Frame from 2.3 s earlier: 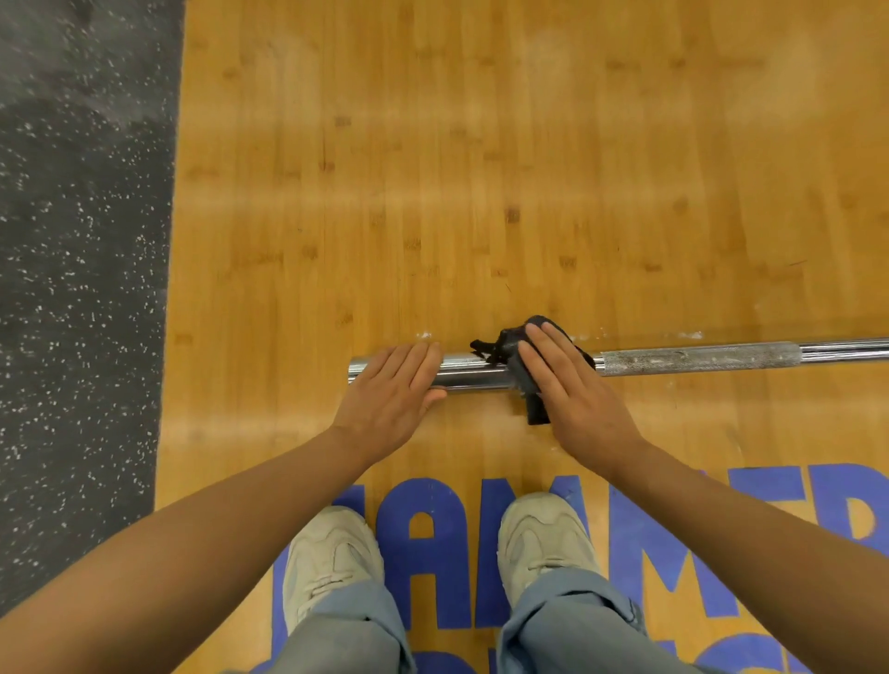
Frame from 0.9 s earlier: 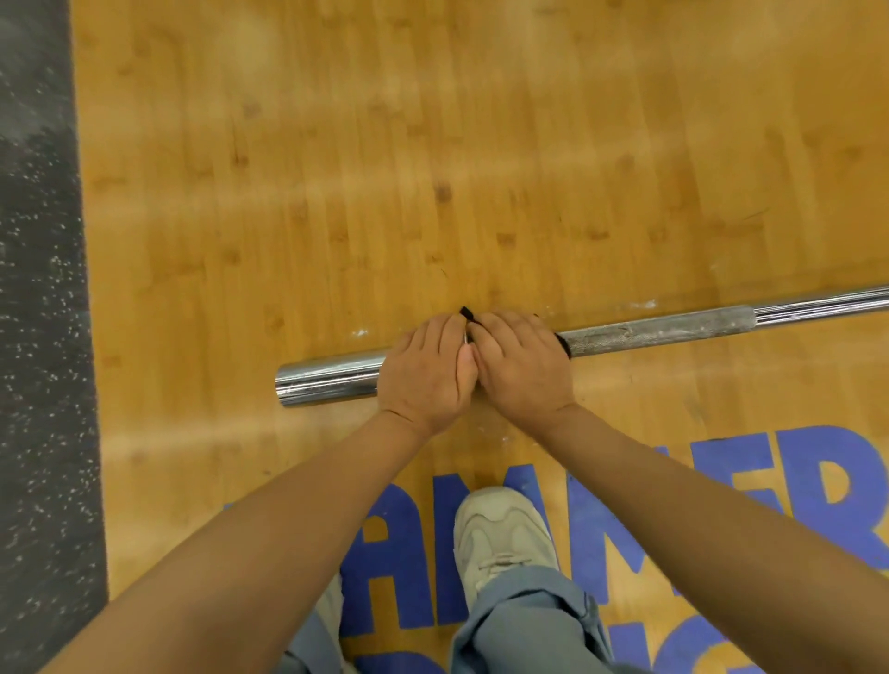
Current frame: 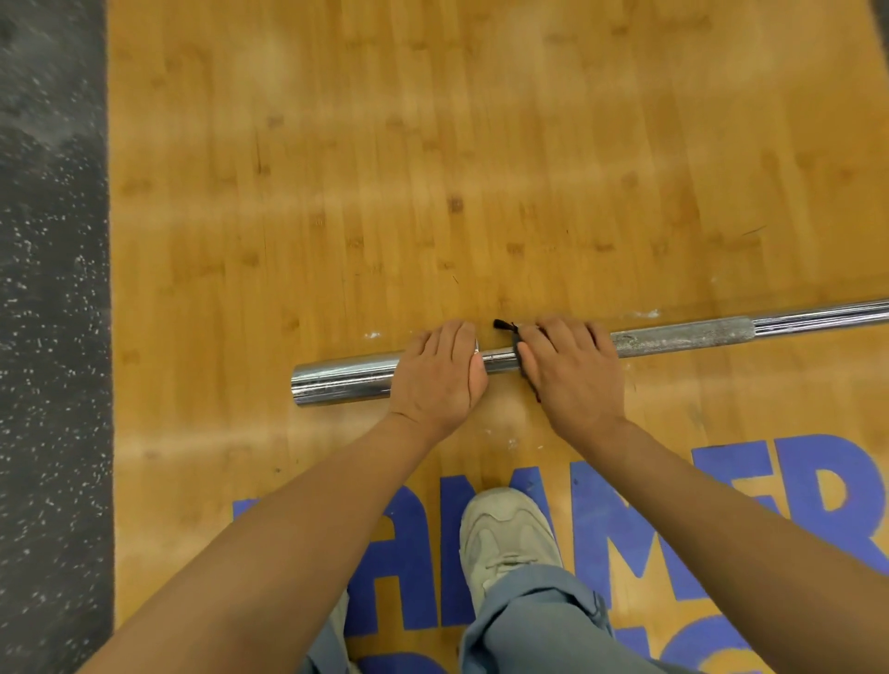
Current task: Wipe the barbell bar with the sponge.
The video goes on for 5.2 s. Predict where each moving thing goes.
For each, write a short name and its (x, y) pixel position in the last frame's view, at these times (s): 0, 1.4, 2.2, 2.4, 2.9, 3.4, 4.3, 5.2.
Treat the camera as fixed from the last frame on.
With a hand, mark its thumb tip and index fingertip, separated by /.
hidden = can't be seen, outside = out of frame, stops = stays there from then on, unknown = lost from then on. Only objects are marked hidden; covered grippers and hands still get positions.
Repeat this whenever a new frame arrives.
dark gray sponge with black loop: (553, 352) (556, 351) (586, 355) (585, 338) (593, 339) (580, 341) (586, 341) (650, 333)
left hand: (477, 338)/(461, 326) (477, 385)/(483, 324) (477, 382)/(475, 323) stops
right hand: (527, 332)/(534, 328) (524, 331)/(533, 325) (558, 340)/(564, 316) (541, 339)/(547, 306) (548, 348)/(543, 304) (539, 356)/(526, 312) (542, 352)/(530, 310) (625, 348)/(600, 312)

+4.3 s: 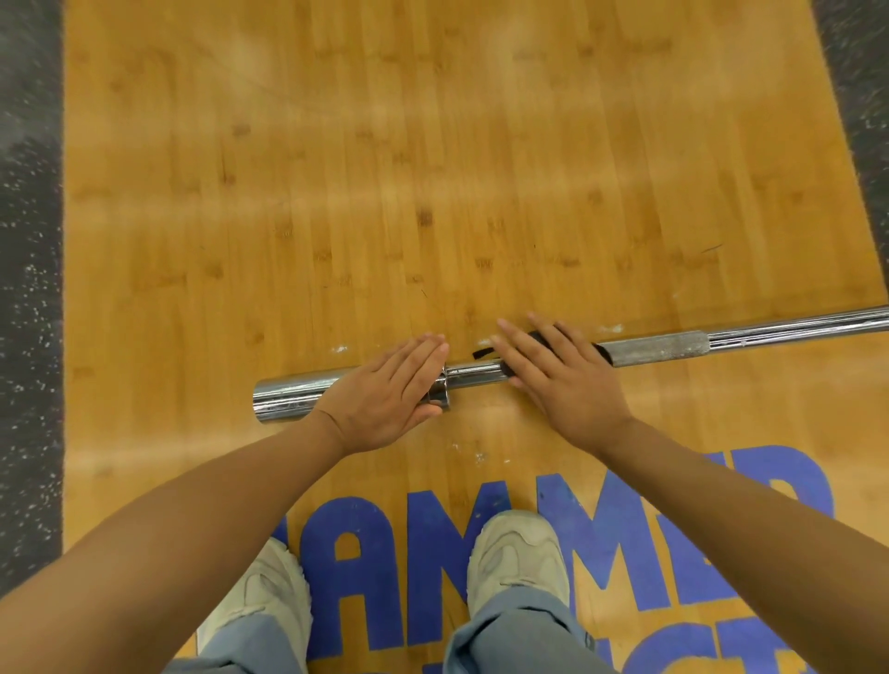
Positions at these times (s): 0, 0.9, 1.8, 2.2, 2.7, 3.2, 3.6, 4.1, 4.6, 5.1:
dark gray sponge with black loop: (551, 356) (613, 348) (534, 359) (616, 344) (643, 343) (646, 348) (562, 358) (583, 348) (578, 347) (564, 349)
left hand: (444, 394)/(439, 334) (444, 393)/(440, 335) (443, 392)/(438, 333) (444, 394)/(439, 335) (446, 396)/(442, 333) (444, 399)/(447, 339) (441, 403)/(455, 355) stops
right hand: (509, 366)/(497, 325) (590, 362)/(565, 327) (499, 370)/(486, 334) (565, 352)/(558, 316) (599, 351)/(586, 311) (613, 351)/(603, 311) (532, 365)/(526, 331) (541, 352)/(540, 322) (535, 346)/(536, 323) (525, 364)/(522, 325)

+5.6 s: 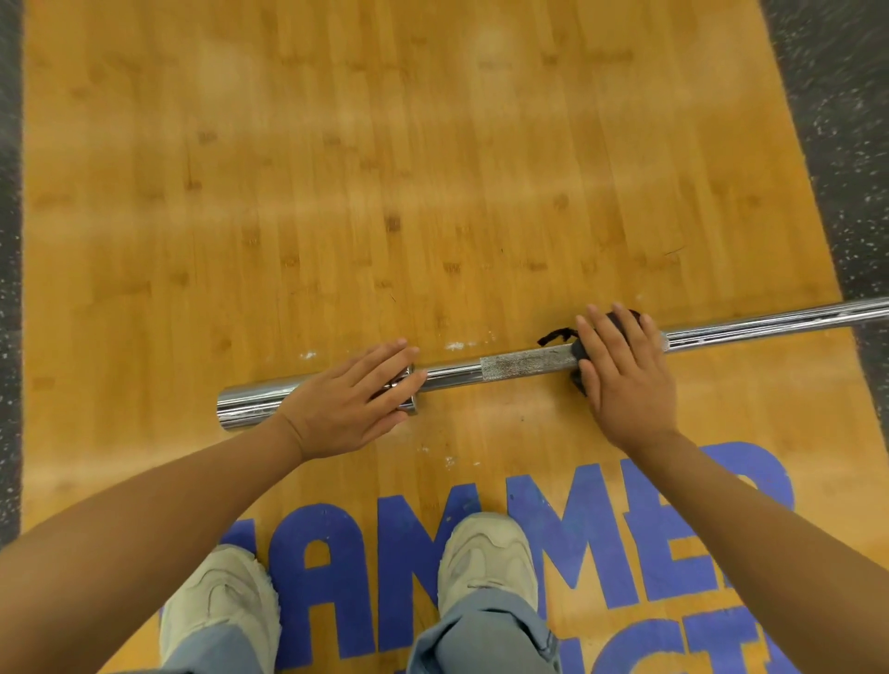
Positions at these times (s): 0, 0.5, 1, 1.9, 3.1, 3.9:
dark gray sponge with black loop: (613, 346) (466, 362) (621, 357) (555, 347) (787, 279) hidden
left hand: (408, 402)/(421, 359) (409, 402)/(420, 360) (407, 403)/(420, 359) (409, 403)/(421, 362) (456, 275)/(456, 226) unknown
right hand: (583, 347)/(585, 307) (431, 376)/(427, 338) (594, 346)/(591, 310) (515, 347)/(522, 325) (671, 192)/(679, 218) unknown

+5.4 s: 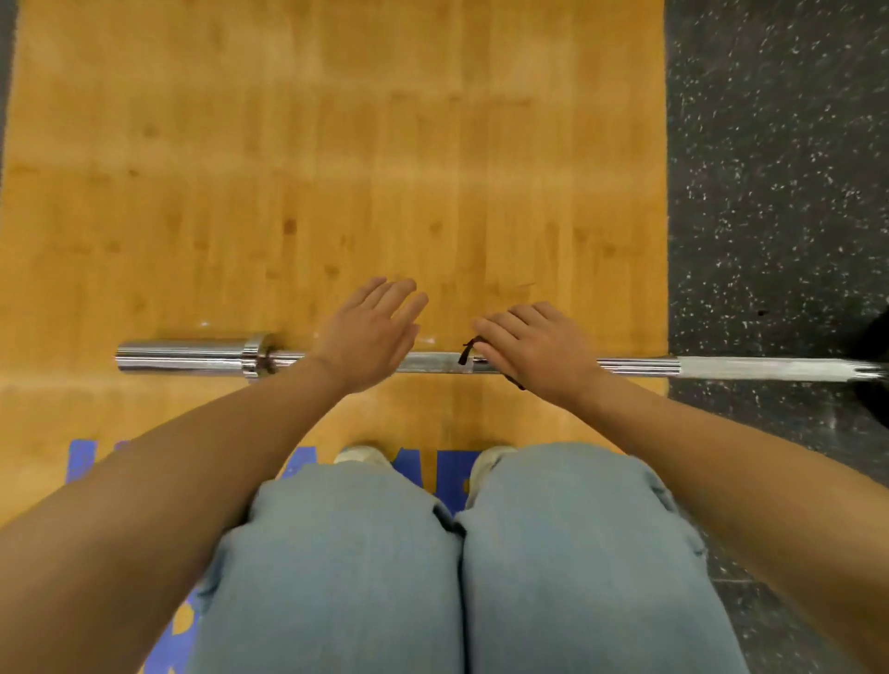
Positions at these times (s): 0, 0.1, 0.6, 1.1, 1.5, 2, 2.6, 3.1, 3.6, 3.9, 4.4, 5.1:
dark gray sponge with black loop: (520, 350) (500, 346) (495, 353) (489, 354) (474, 354) (514, 359) (530, 359) (543, 360) (582, 360) (494, 357) (490, 358) (508, 359)
left hand: (412, 321)/(410, 296) (412, 311)/(404, 285) (415, 337)/(403, 311) (407, 330)/(399, 307) (408, 330)/(396, 310) (406, 333)/(397, 317) (407, 332)/(398, 319) (419, 348)/(407, 327) (421, 356)/(412, 321) stops
right hand: (476, 336)/(480, 317) (457, 330)/(461, 308) (456, 365)/(456, 336) (452, 364)/(452, 331) (433, 367)/(433, 331) (487, 366)/(480, 334) (496, 366)/(492, 334) (513, 369)/(505, 337) (555, 371)/(550, 336) (459, 366)/(454, 331) (450, 364)/(456, 332) (477, 371)/(472, 332)

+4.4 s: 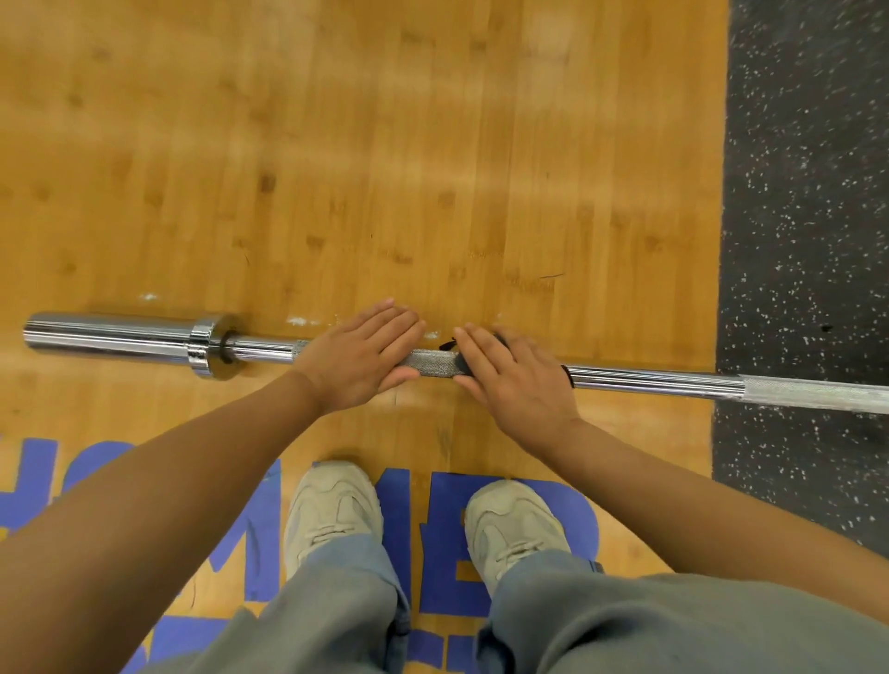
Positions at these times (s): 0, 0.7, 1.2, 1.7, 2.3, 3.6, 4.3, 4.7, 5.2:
dark gray sponge with black loop: (507, 361) (531, 364) (498, 361) (552, 366) (572, 368) (615, 373) (628, 370) (577, 366) (523, 360)
right hand: (458, 365)/(466, 326) (491, 376)/(487, 327) (448, 366)/(454, 322) (507, 376)/(506, 327) (533, 379)/(527, 333) (574, 382)/(565, 341) (585, 372)/(584, 332) (542, 377)/(531, 336) (480, 364)/(481, 322)

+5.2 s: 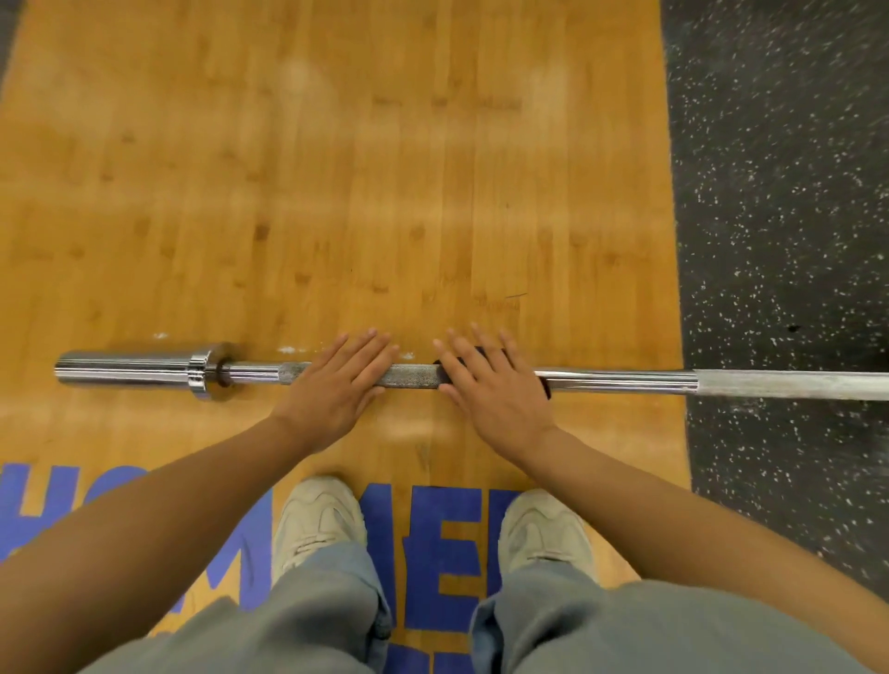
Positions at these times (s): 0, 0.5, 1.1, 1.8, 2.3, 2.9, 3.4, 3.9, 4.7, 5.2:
dark gray sponge with black loop: (489, 372) (600, 381) (593, 379) (591, 380) (680, 390) (573, 377) (676, 388) (493, 374) (696, 391) (748, 389)
left hand: (383, 378)/(388, 343) (384, 382)/(388, 343) (384, 381)/(386, 347) (384, 381)/(385, 349) (383, 382)/(384, 351) (383, 381)/(383, 354) (384, 379)/(386, 349) (386, 382)/(384, 356) (585, 406)/(583, 353) (641, 395)/(657, 350)
right hand: (448, 378)/(450, 339) (554, 382)/(557, 336) (549, 384)/(548, 342) (547, 383)/(552, 345) (640, 388)/(642, 345) (538, 389)/(533, 351) (637, 376)/(637, 342) (463, 384)/(462, 350) (662, 384)/(657, 345) (717, 383)/(714, 347)

